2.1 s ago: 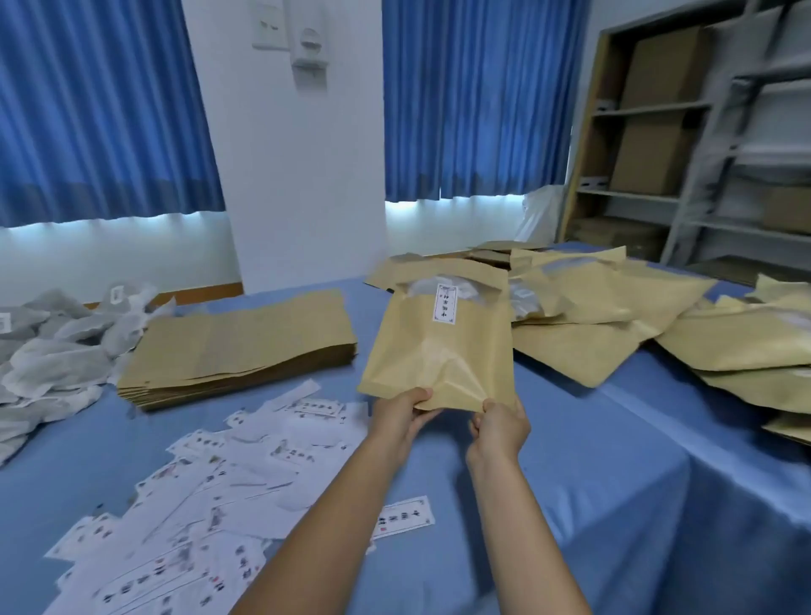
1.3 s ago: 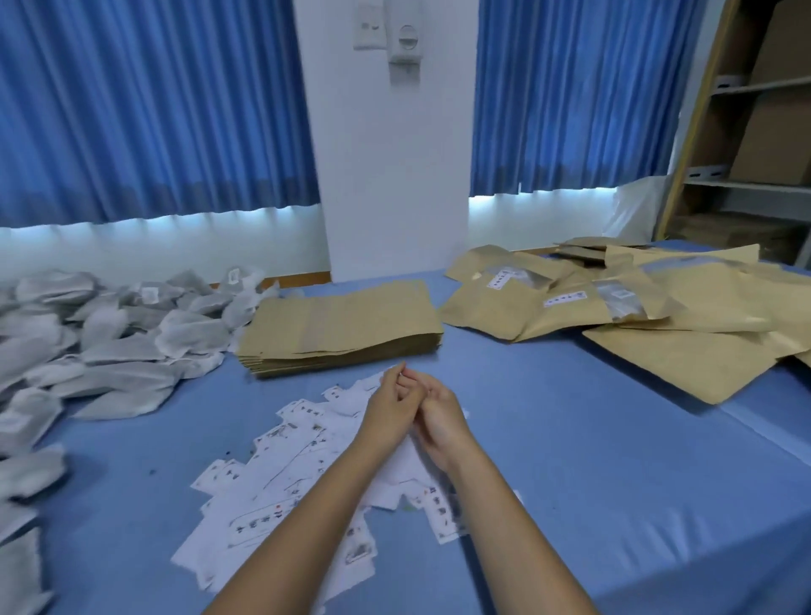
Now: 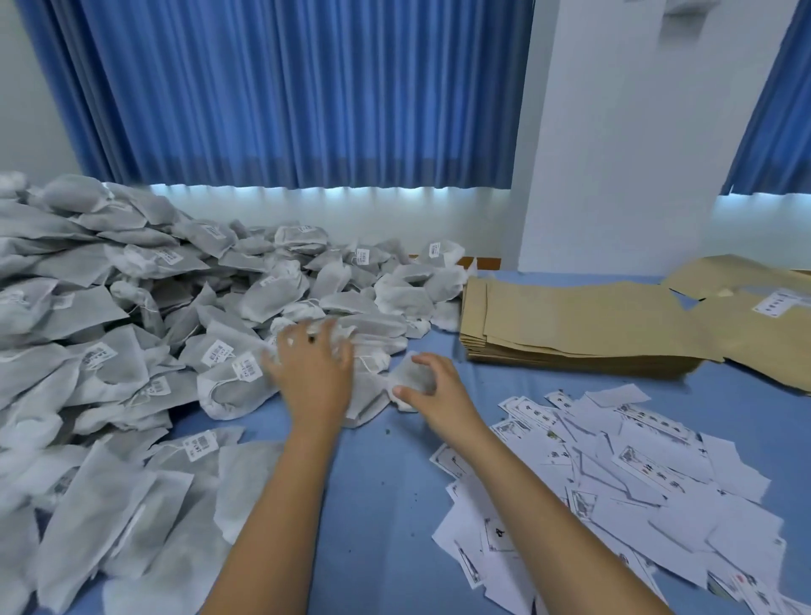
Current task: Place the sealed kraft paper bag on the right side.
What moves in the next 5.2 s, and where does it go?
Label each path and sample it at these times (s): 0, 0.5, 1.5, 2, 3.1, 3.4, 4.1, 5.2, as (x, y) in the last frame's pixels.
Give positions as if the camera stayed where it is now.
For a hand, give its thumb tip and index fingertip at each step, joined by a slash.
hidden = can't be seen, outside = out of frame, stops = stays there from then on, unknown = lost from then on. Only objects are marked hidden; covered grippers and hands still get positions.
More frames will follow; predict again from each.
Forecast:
scooped bunch of white packages: (348, 378) (345, 349) (339, 313) (268, 290) (200, 268) (252, 268) (213, 287) (373, 379)
left hand: (340, 340)/(331, 324) (306, 311)/(295, 309) (331, 310)/(321, 330) (245, 283)/(246, 281) (215, 272)/(208, 288) (256, 283)/(250, 280) (185, 280)/(182, 279) (325, 330)/(293, 308)
right hand: (390, 387)/(407, 355) (366, 337)/(398, 305) (355, 323)/(362, 313) (266, 276)/(284, 251) (243, 273)/(255, 273) (304, 249)/(307, 246) (215, 285)/(225, 272) (420, 419)/(428, 345)

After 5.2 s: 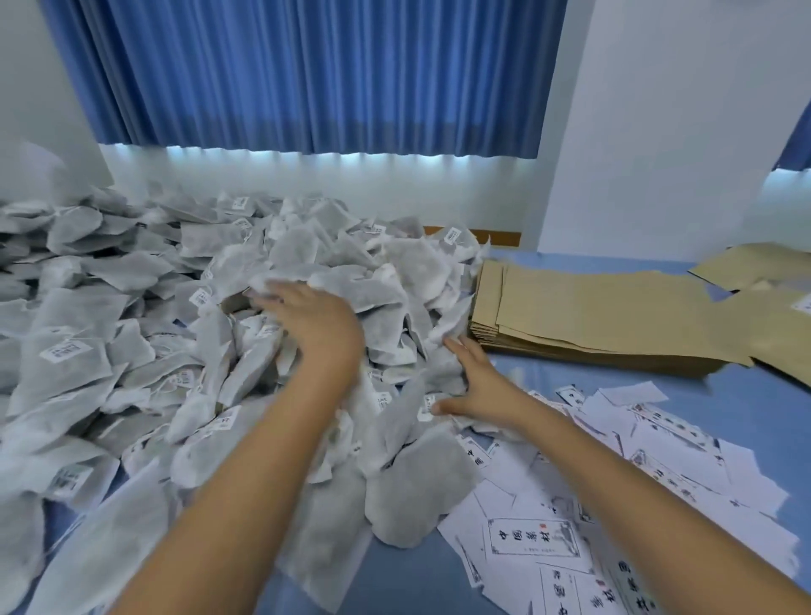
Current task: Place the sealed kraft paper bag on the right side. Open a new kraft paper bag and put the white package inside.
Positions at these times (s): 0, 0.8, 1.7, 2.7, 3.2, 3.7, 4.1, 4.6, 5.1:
plain kraft paper bag with window: (608, 312) (593, 311) (559, 334) (553, 328) (559, 333) (559, 333) (584, 326) (613, 331) (607, 331)
scooped bunch of white packages: (380, 368) (384, 328) hidden hidden hidden hidden hidden hidden hidden
handful of white packages: hidden hidden (457, 369) (457, 369) (457, 369) (457, 369) (449, 355) (441, 341) (471, 319)
left hand: (333, 317)/(301, 292) (485, 354)/(476, 331) (593, 412)/(619, 381) (586, 403)/(586, 401) (577, 400)/(575, 406) (571, 404)/(616, 374) (553, 341)/(536, 293) (477, 357)/(454, 317) (490, 322)/(490, 301)
right hand: (426, 411)/(438, 334) (694, 343)/(715, 344) (584, 413)/(575, 418) (586, 421)/(575, 399) (595, 406)/(581, 401) (613, 395)/(597, 386) (659, 401)/(657, 396) (671, 389)/(655, 379) (665, 390)/(650, 379)

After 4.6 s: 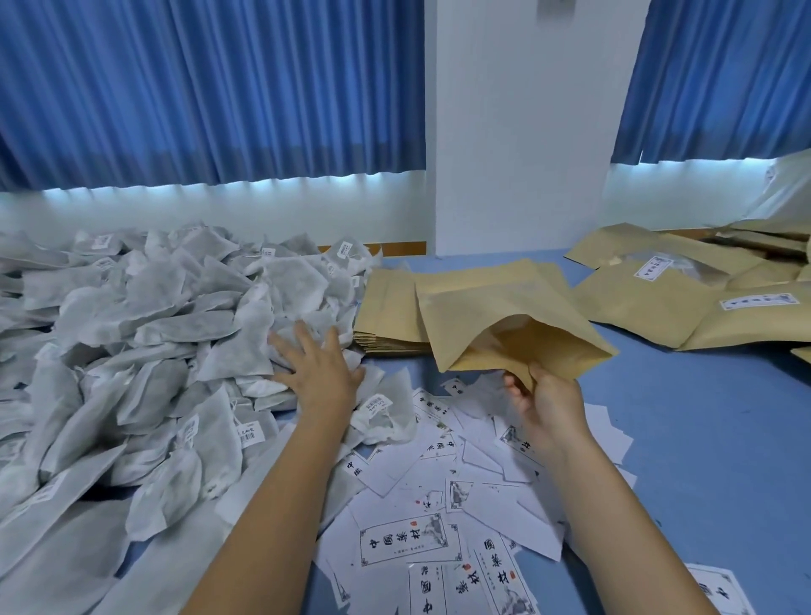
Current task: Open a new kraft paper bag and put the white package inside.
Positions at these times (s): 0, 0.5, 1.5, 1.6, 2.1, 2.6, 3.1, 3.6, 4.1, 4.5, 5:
plain kraft paper bag with window: (507, 320) (504, 320) (505, 316) (500, 306) (430, 322) (493, 316) (494, 319) (499, 322) (480, 320) (497, 324) (493, 328)
handful of white packages: (323, 355) (336, 327) (506, 362) (482, 352) (486, 336) (490, 321) (492, 330) (497, 334) hidden hidden hidden
white package with barcode tag: (384, 408) (384, 408) hidden hidden hidden (386, 404) (404, 382) (386, 343) (449, 347) (486, 349) (482, 355)
left hand: (361, 365)/(334, 329) (357, 328)/(353, 307) (483, 380)/(487, 349) (459, 352)/(450, 341) (442, 324)/(423, 316) (372, 382)/(340, 375) (423, 412)/(385, 369) (393, 361)/(367, 308) (481, 326)/(471, 306) (474, 410)/(464, 419) (399, 415)/(419, 421)
right hand: (525, 363)/(515, 356) (521, 365)/(511, 357) (499, 371)/(490, 364) (495, 366)/(488, 345) (457, 387)/(450, 356) (506, 368)/(502, 353) (506, 369)/(500, 362) (506, 369)/(504, 356) (489, 381)/(488, 352) (507, 380)/(504, 364) (498, 382)/(498, 371)

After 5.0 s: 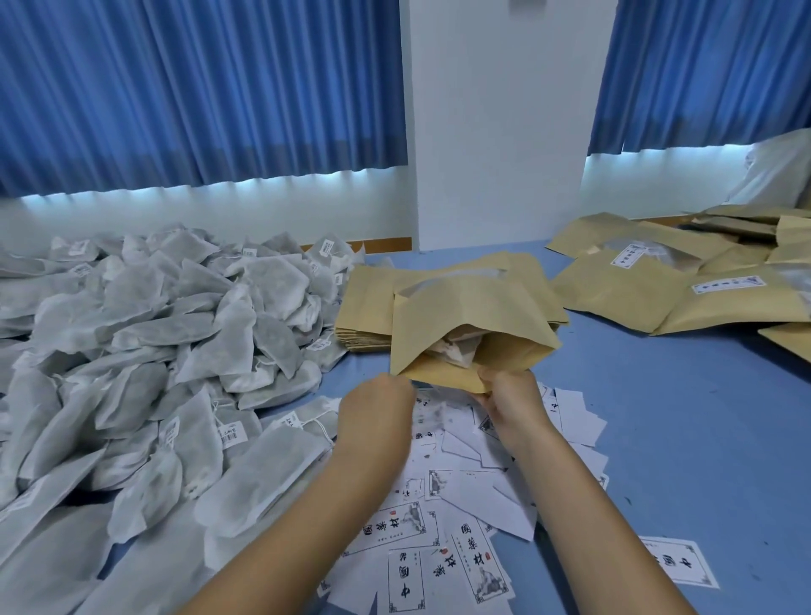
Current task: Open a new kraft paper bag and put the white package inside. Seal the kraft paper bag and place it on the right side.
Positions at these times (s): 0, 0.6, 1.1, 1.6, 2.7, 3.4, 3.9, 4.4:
plain kraft paper bag with window: (469, 320) (462, 309) (456, 322) (452, 316) (415, 324) (422, 327) (440, 326) (446, 328)
white paper label: (416, 408) (482, 338) hidden hidden hidden hidden hidden hidden
left hand: (377, 409)/(395, 413) (468, 347)/(467, 344) (459, 345)/(463, 333) (469, 333)/(474, 330) (399, 357)/(410, 365) (412, 364)/(420, 372) (396, 361)/(396, 366) (432, 372)/(426, 381)
right hand: (475, 372)/(474, 361) (477, 380)/(467, 359) (465, 385)/(455, 358) (466, 375)/(465, 363) (482, 360)/(477, 369) (476, 362)/(478, 365) (476, 359)/(482, 360) (462, 367)/(469, 361)

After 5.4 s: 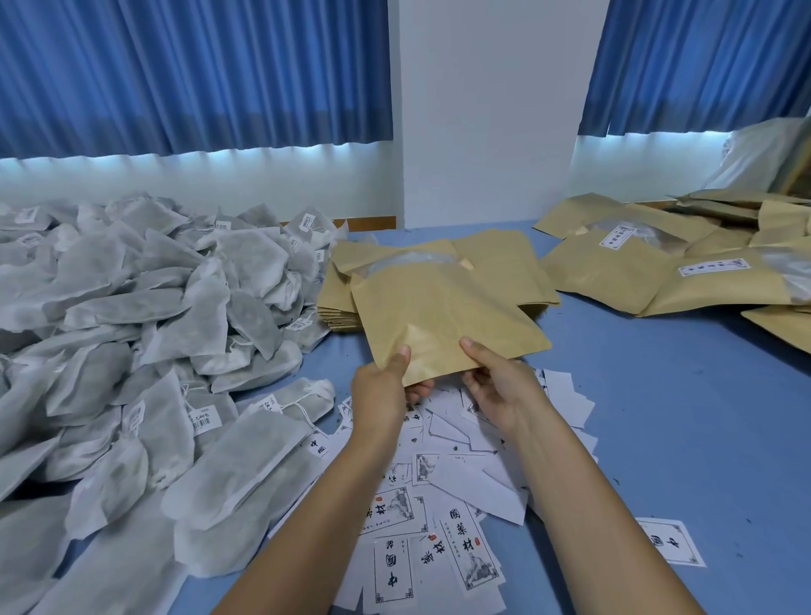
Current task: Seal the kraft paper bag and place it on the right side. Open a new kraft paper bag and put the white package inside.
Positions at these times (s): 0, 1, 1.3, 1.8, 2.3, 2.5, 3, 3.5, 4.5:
plain kraft paper bag with window: (440, 312) (472, 273) (589, 275) (701, 229) stops
kraft paper bag with white sticker: (506, 266) (506, 266) (506, 266) (506, 266) (469, 273) (457, 294) (446, 295) (435, 297) (427, 294)
left hand: (403, 348)/(421, 370) (413, 325)/(414, 329) (596, 331)/(592, 333) (632, 285)/(606, 254) (448, 335)/(469, 313) (401, 343)/(421, 329) (433, 367)/(435, 345) (425, 360)/(430, 350) (414, 344)/(414, 351)
right hand: (455, 344)/(466, 335) (560, 340)/(542, 335) (675, 366)/(663, 352) (699, 277)/(714, 275) (529, 298)/(510, 302) (476, 332)/(478, 321) (436, 367)/(425, 348) (449, 351)/(440, 345) (432, 348)/(422, 355)

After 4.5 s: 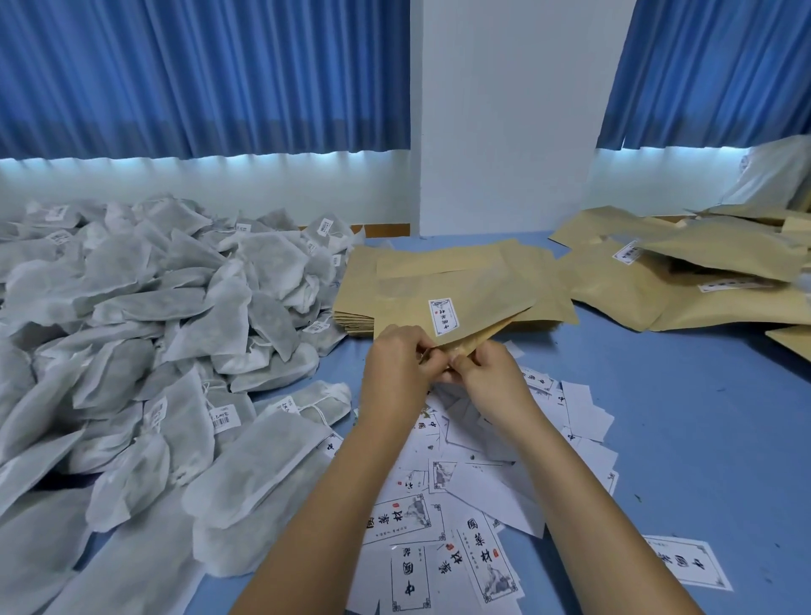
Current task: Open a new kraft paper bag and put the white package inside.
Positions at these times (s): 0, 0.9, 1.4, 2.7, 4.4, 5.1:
kraft paper bag with white sticker: (450, 301) (406, 302) (416, 278) (478, 305) (420, 300) (476, 302)
handful of white fabric packages: (264, 459) (264, 459) (264, 459) (293, 370) hidden (464, 313)
left hand: (433, 350)/(433, 357) (435, 349)/(427, 347) (375, 336)/(414, 301) (268, 377)/(282, 322) (436, 327)/(422, 300) (297, 347)/(279, 319)
right hand: (451, 355)/(440, 362) (453, 373)/(455, 379) (489, 368)/(463, 347) (494, 348)/(485, 345) (448, 366)/(426, 343) (484, 347)/(477, 339)

